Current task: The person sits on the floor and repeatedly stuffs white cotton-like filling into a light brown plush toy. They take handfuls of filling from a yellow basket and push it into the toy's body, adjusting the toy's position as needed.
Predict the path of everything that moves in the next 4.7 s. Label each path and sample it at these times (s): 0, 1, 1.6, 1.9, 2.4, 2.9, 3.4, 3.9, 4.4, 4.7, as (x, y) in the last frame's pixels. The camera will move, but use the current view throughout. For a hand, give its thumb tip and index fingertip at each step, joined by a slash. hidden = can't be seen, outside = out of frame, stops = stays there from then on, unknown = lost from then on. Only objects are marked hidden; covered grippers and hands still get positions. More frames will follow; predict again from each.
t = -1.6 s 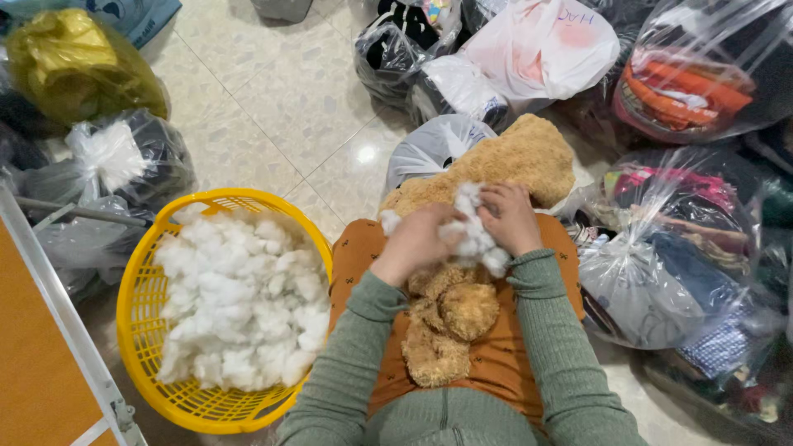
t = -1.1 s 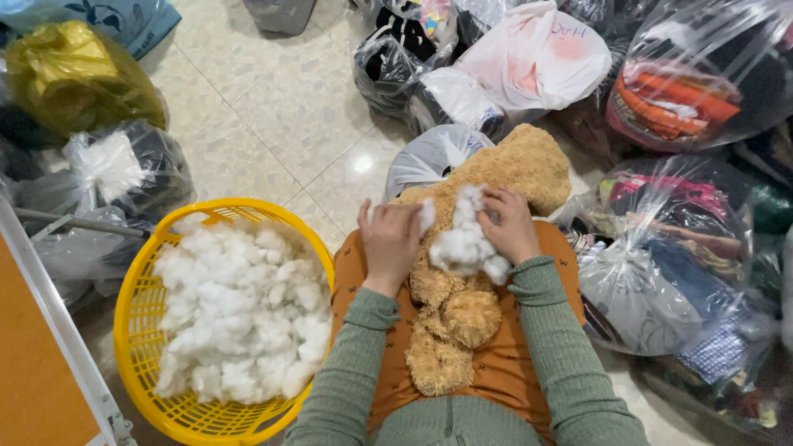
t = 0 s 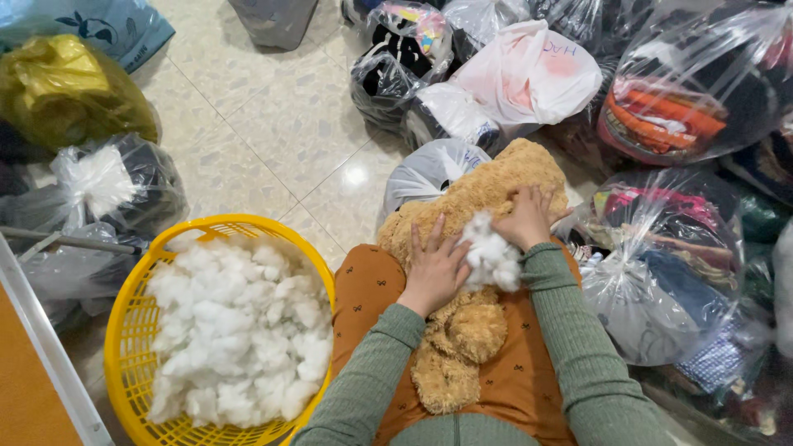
left hand: (468, 266)/(468, 244) (461, 254)/(462, 216) (467, 254)/(459, 226) (467, 255)/(468, 220) (477, 253)/(465, 245) (473, 258)/(466, 239) (479, 257)/(459, 233) (460, 255)/(460, 245) (462, 250)/(465, 240) (461, 249)/(465, 238)
right hand: (493, 219)/(513, 196) (471, 221)/(478, 211) (483, 211)/(484, 204) (469, 234)/(477, 205) (484, 228)/(485, 220) (484, 223)/(488, 216) (471, 237)/(482, 219) (475, 230)/(489, 214) (472, 241)/(482, 225) (499, 207)/(494, 210)

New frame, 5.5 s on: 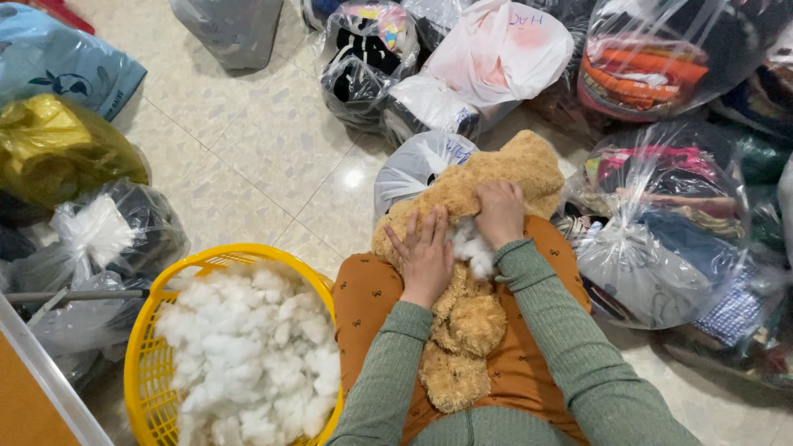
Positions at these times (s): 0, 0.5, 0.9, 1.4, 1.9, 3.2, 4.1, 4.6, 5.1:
small clump of white filling: (471, 248) (469, 246) (467, 245) (470, 242) (468, 241) (464, 235) (463, 231) (464, 227) hidden
left hand: (449, 243)/(444, 210) (441, 241)/(428, 205) (432, 249)/(443, 217) (448, 253)/(436, 250) (451, 242)/(448, 236) (427, 236)/(418, 229) (436, 237)/(429, 233) (434, 237)/(428, 231) (442, 240)/(437, 236)
right hand: (485, 202)/(477, 198) (450, 248)/(454, 193) (475, 222)/(464, 200) (475, 217)/(467, 198) (451, 252)/(455, 204) (457, 236)/(457, 192) (486, 201)/(487, 191) (482, 218)/(469, 187) (498, 174)/(494, 171)

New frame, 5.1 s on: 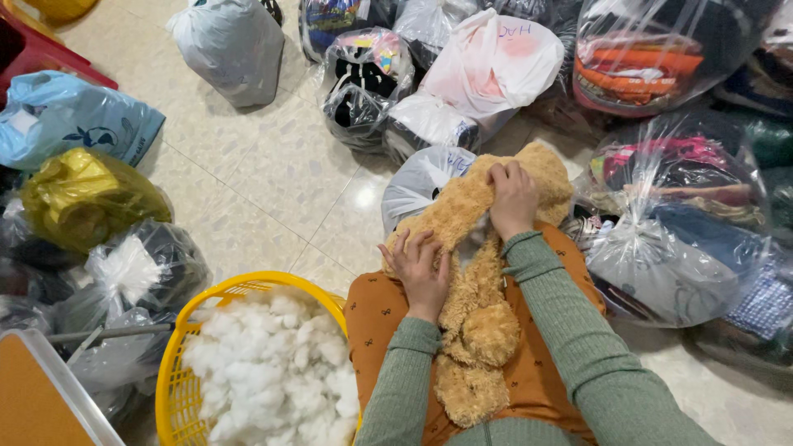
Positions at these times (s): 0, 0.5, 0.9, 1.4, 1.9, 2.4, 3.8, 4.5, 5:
right hand: (497, 183)/(493, 180) (479, 224)/(466, 179) (507, 176)/(496, 153) (497, 206)/(552, 172) (483, 198)/(453, 158) (497, 202)/(526, 156) (483, 167)/(481, 160) (479, 175)/(477, 173) (493, 204)/(546, 171)

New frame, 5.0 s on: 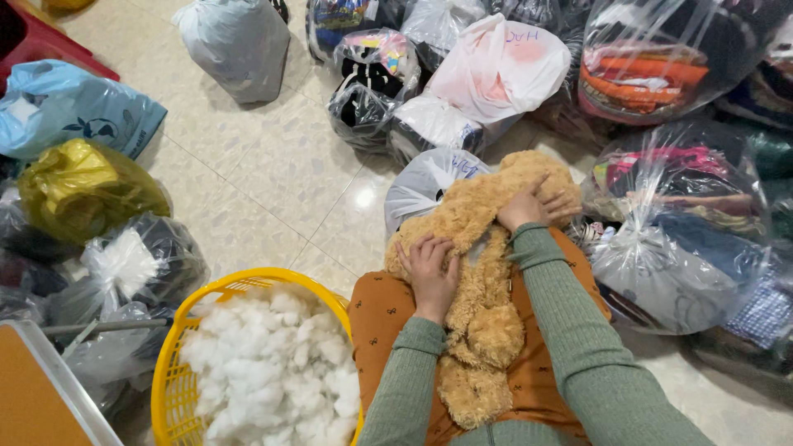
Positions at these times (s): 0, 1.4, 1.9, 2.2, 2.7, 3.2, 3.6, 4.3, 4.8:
light brown plush toy: (476, 238) (476, 242) (472, 236) (473, 237) (472, 245) (465, 255) (456, 255) (459, 263) (459, 263)
left hand: (457, 256)/(453, 247) (454, 257)/(451, 247) (455, 257)/(451, 248) (453, 251)/(447, 244) (457, 253)/(449, 238) (414, 276)/(404, 267) (330, 348)/(313, 337) (295, 392)/(238, 397) (289, 366)/(217, 394)
right hand: (497, 207)/(551, 175) (486, 210)/(496, 201) (496, 211)/(519, 182) (492, 212)/(490, 192) (491, 215)/(489, 206) (489, 208)/(489, 200) (457, 211)/(464, 208) (300, 390)/(276, 375) (327, 376)/(301, 356)

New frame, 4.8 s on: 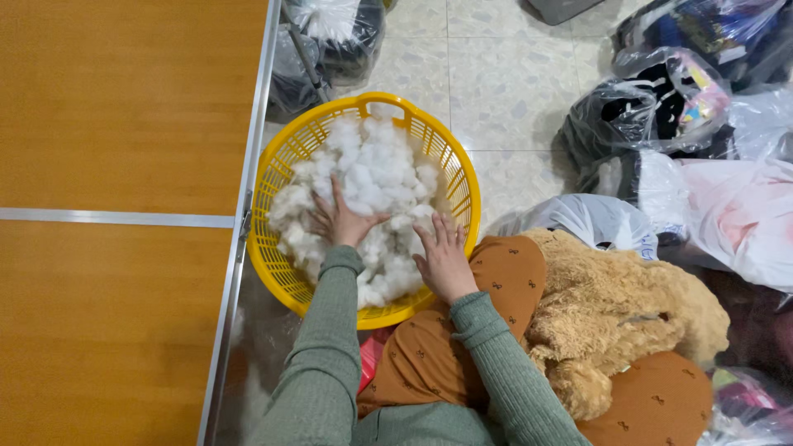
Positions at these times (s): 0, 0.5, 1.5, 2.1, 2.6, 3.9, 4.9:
large clump of white filling: hidden hidden (375, 259) (395, 249) (392, 249) (394, 238) (420, 205)
left hand: (388, 218)/(330, 175) (378, 218)/(376, 200) (348, 291)/(323, 228) (383, 256)/(361, 233) (380, 267)/(348, 235) (373, 239)/(367, 219) (392, 214)/(393, 181)
right hand: (416, 258)/(418, 225) (418, 258)/(423, 223) (423, 275)/(421, 253) (427, 276)/(422, 259) (425, 279)/(422, 262) (421, 270)/(423, 242) (447, 273)/(467, 228)

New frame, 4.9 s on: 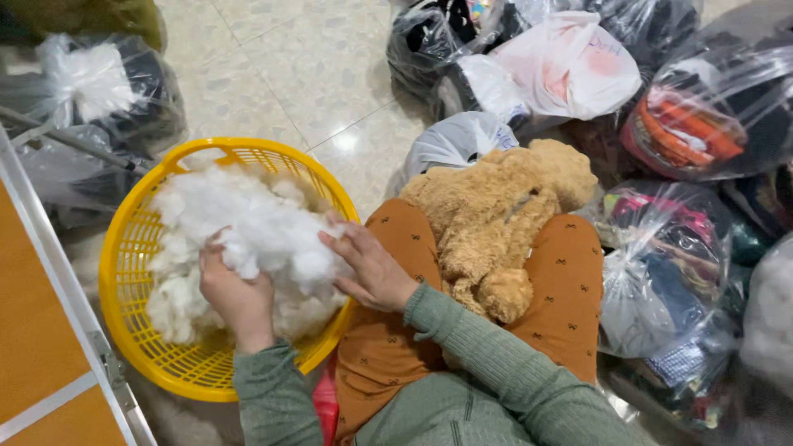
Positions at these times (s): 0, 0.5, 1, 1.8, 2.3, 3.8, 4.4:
light brown plush toy: (493, 213) (493, 213) (493, 213) (493, 213) (512, 194) (511, 189) (509, 189)
large clump of white filling: (270, 238) (507, 255) (493, 280) (504, 283) (511, 278) (496, 280) (499, 285)
left hand: (253, 260)/(231, 231) (484, 258)/(490, 228) (469, 283)/(480, 267) (496, 241)/(492, 220) (498, 225)/(493, 213) (500, 210)/(500, 195) (502, 224)/(507, 198)
right hand: (336, 281)/(324, 233) (554, 299)/(535, 265) (496, 259)/(493, 231) (543, 214)/(524, 195) (524, 199)/(552, 187) (518, 202)/(522, 192) (505, 215)/(516, 198)

